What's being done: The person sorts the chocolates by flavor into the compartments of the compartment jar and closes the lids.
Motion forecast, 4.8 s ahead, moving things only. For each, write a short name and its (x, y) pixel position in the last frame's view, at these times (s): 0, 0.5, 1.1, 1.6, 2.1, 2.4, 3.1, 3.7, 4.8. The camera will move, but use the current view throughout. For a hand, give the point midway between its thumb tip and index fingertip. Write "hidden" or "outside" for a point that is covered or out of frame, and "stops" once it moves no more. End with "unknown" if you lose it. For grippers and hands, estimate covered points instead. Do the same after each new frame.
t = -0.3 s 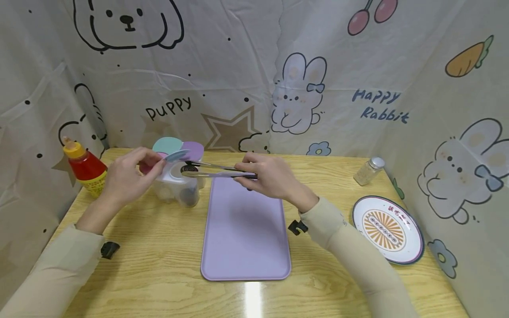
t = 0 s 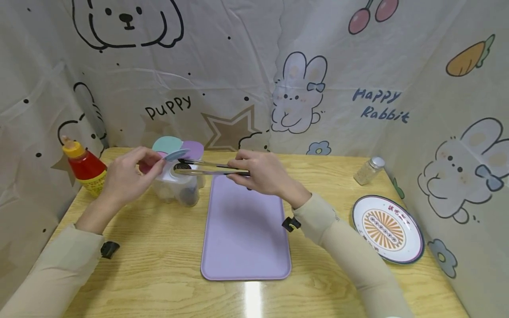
metal tongs with black grips: (219, 169) (216, 168) (240, 170) (268, 172) (279, 180) (279, 183) (279, 185) (280, 187) (254, 180)
dark oval chocolate: (250, 185) (250, 185) (250, 185) (250, 185) (250, 185) (250, 185) (250, 185) (252, 184) (222, 179)
right hand: (229, 173) (226, 172) (249, 175) (273, 177) (281, 183) (282, 186) (281, 188) (281, 190) (262, 185)

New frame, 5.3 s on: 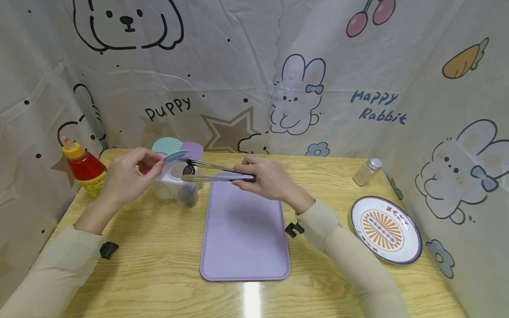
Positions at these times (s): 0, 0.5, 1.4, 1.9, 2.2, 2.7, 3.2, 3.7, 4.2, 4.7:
metal tongs with black grips: (226, 173) (217, 168) (238, 171) (281, 178) (300, 181) (313, 192) (314, 195) stops
right hand: (234, 178) (227, 172) (244, 176) (280, 181) (299, 184) (313, 193) (313, 195) (311, 199) (307, 189) (265, 178)

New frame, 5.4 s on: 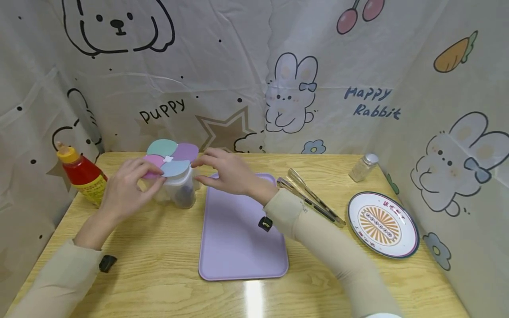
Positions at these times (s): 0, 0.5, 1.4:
right hand: (196, 173) (184, 178) (184, 179)

